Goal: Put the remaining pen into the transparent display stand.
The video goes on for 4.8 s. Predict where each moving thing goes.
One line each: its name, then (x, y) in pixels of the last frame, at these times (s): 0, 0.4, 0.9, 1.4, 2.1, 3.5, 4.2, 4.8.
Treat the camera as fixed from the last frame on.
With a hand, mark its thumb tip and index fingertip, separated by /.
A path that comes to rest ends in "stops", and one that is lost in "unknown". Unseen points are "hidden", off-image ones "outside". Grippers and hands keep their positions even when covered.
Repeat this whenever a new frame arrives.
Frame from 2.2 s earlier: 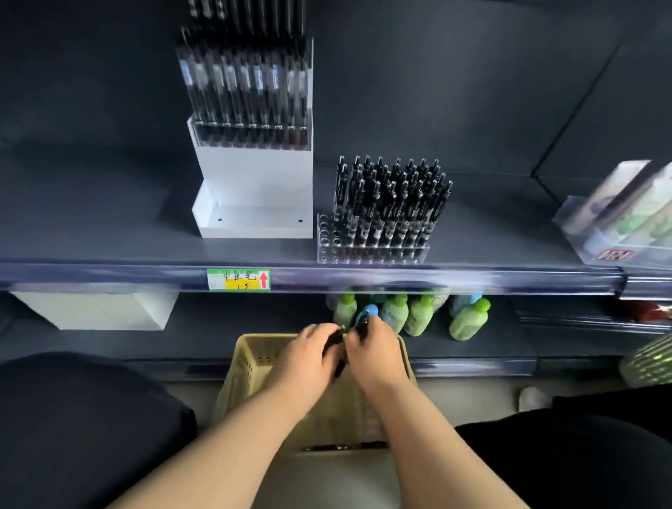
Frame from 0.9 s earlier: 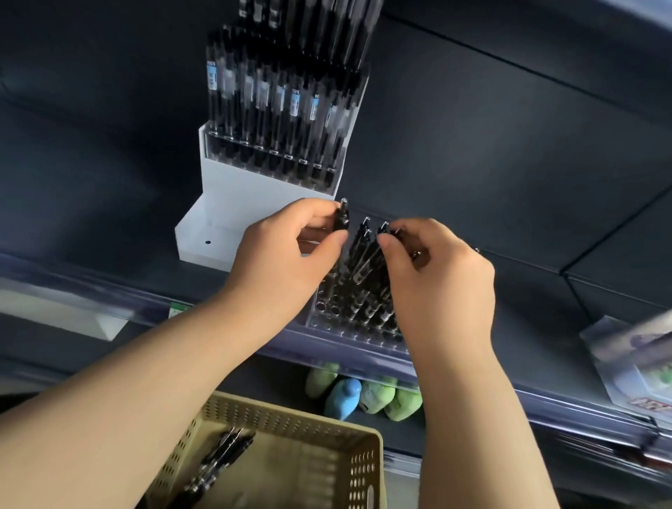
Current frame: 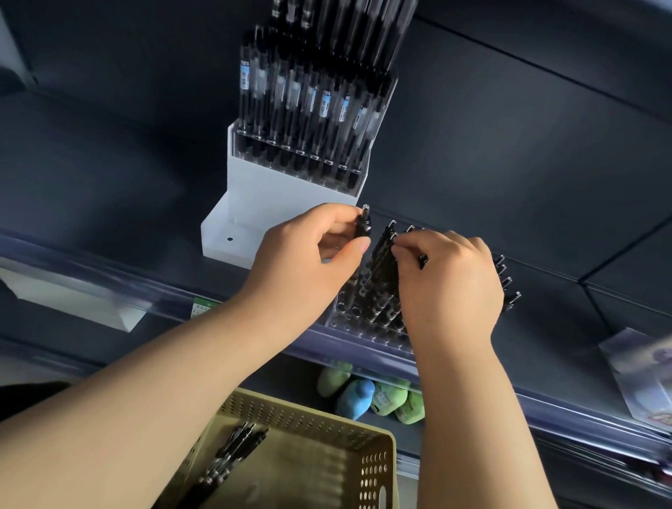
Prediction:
black retractable pen: (359, 241) (380, 255) (379, 278) hidden hidden hidden hidden hidden
black retractable pen: (218, 462) (218, 462) (218, 462) (218, 462) (218, 462) (260, 440) (287, 376) (329, 232)
black retractable pen: outside outside outside outside outside (292, 459) (339, 400) (415, 214)
left hand: (365, 239)/(365, 209) (380, 250)/(382, 221) (378, 274)/(385, 249) (350, 297)/(364, 275) (250, 429)/(264, 431) (270, 427)/(278, 408) (300, 358)/(305, 327) (344, 218)/(343, 194)
right hand: (404, 241)/(394, 236) (411, 233)/(399, 228) (417, 240)/(403, 234) (409, 274)/(399, 268) (324, 490)/(315, 474) (304, 462)/(296, 446) (341, 394)/(354, 383) (494, 173)/(485, 164)

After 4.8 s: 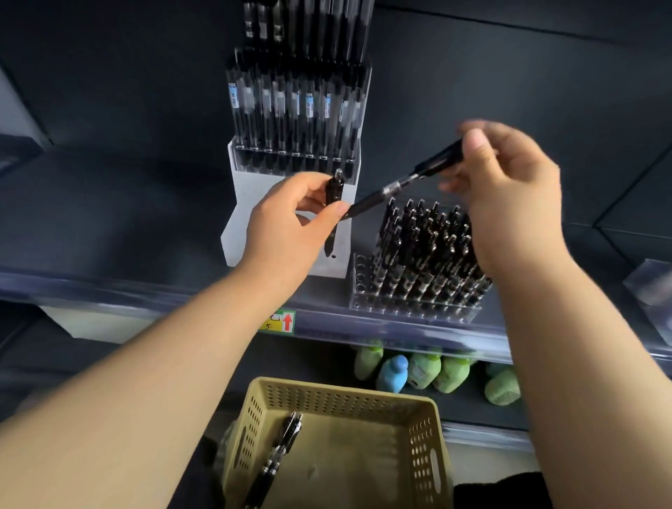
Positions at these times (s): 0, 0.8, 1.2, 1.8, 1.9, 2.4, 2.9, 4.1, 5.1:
black retractable pen: (333, 212) (355, 200) (352, 201) (351, 202) (351, 201) (361, 212) (371, 226) (374, 235) (368, 241)
black retractable pen: (404, 182) (379, 211) (371, 210) (363, 224) (369, 225) stops
left hand: (345, 202)/(340, 180) (361, 197)/(355, 172) (358, 198)/(352, 174) (356, 196)/(348, 172) (355, 195)/(345, 169) (364, 201)/(359, 174) (370, 219)/(368, 197) (375, 231)/(363, 225) (339, 255)/(341, 227)
right hand: (470, 132)/(460, 126) (383, 179)/(379, 164) (378, 176)/(375, 158) (373, 193)/(357, 187) (374, 199)/(356, 195) (380, 188)/(366, 189) (390, 196)/(377, 196) (395, 199)/(385, 207) (388, 229)/(377, 227)

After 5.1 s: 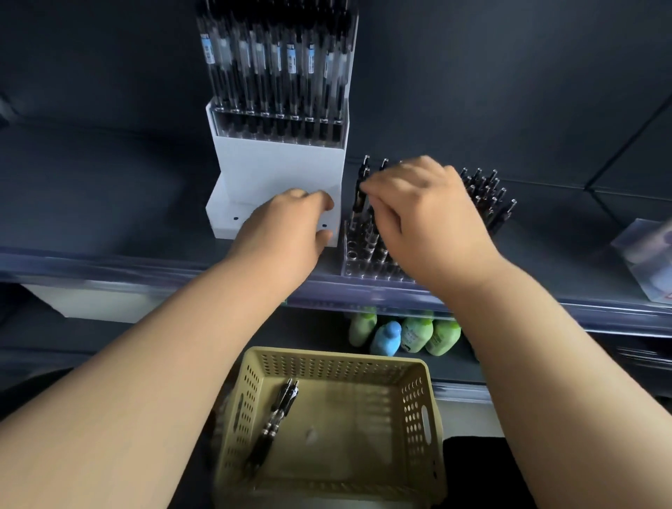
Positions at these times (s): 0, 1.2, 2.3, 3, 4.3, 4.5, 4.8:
black retractable pen: (270, 424) (291, 393) (297, 408) (330, 205) (320, 208) stops
black retractable pen: (276, 426) (300, 397) (315, 353) (357, 200) (357, 188) (353, 198) (354, 205)
left hand: (330, 220)/(331, 192) (274, 393)/(271, 401) (306, 360)/(301, 365) (340, 199)/(339, 182) (326, 196)/(326, 175) stops
right hand: (379, 190)/(367, 190) (301, 406)/(301, 410) (311, 349)/(313, 350) (373, 152)/(373, 139) (365, 153)/(366, 138) (358, 166)/(360, 146) (367, 171)/(363, 152)

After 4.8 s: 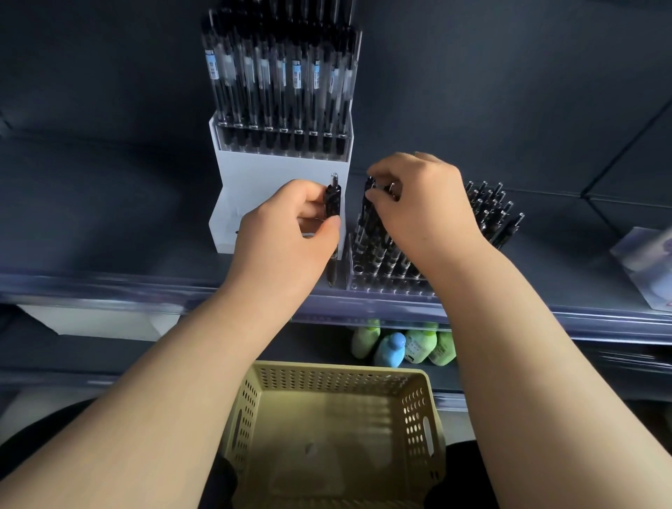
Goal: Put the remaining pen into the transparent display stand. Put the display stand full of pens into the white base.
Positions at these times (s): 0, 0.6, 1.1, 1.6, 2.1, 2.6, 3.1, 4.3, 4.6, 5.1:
black retractable pen: (333, 226) (343, 228) (359, 220) (364, 231) (369, 236) (365, 239) hidden hidden hidden hidden
left hand: (337, 214)/(336, 194) (349, 215)/(346, 195) (361, 211)/(363, 191) (362, 225)/(363, 216) (369, 227)/(362, 223) (372, 242)/(353, 235) (368, 263)/(346, 256) (387, 273)/(346, 252) (387, 271)/(357, 238) (398, 269)/(367, 246)
right hand: (375, 186)/(370, 167) (395, 194)/(378, 189) (394, 196)/(374, 186) (401, 189)/(381, 175) (412, 188)/(392, 179) (431, 181)/(413, 172) (538, 217)/(526, 204) (450, 286)/(478, 256) (454, 284)/(483, 252) (474, 279)/(500, 246)

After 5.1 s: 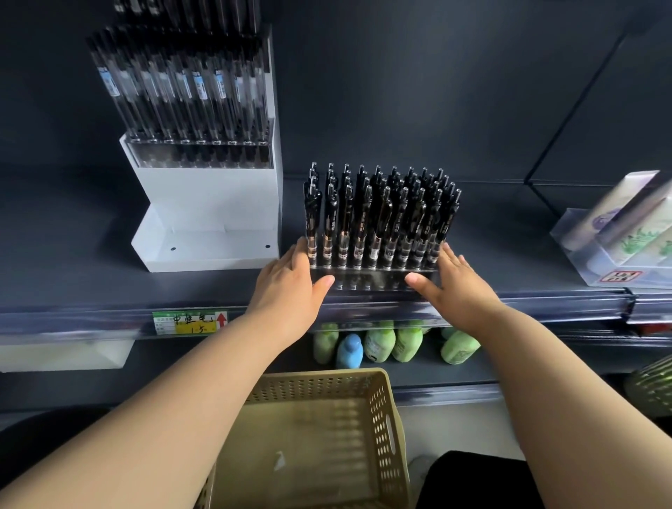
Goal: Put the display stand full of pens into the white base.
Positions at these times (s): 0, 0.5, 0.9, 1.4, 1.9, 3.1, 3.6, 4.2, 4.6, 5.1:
left hand: (329, 272)/(302, 251) (306, 237)/(268, 202) (219, 212)/(180, 193) (152, 223)/(116, 206) (158, 242)/(128, 233) (158, 227)/(128, 219) (171, 242)/(139, 213) (193, 246)/(168, 222) (188, 258)/(156, 221) (178, 279)/(153, 225)
right hand: (406, 274)/(433, 239) (388, 240)/(423, 198) (313, 202)/(352, 155) (240, 217)/(282, 175) (241, 236)/(279, 196) (247, 227)/(282, 196) (249, 242)/(283, 202) (277, 245)/(306, 210) (273, 267)/(303, 223) (269, 283)/(299, 225)

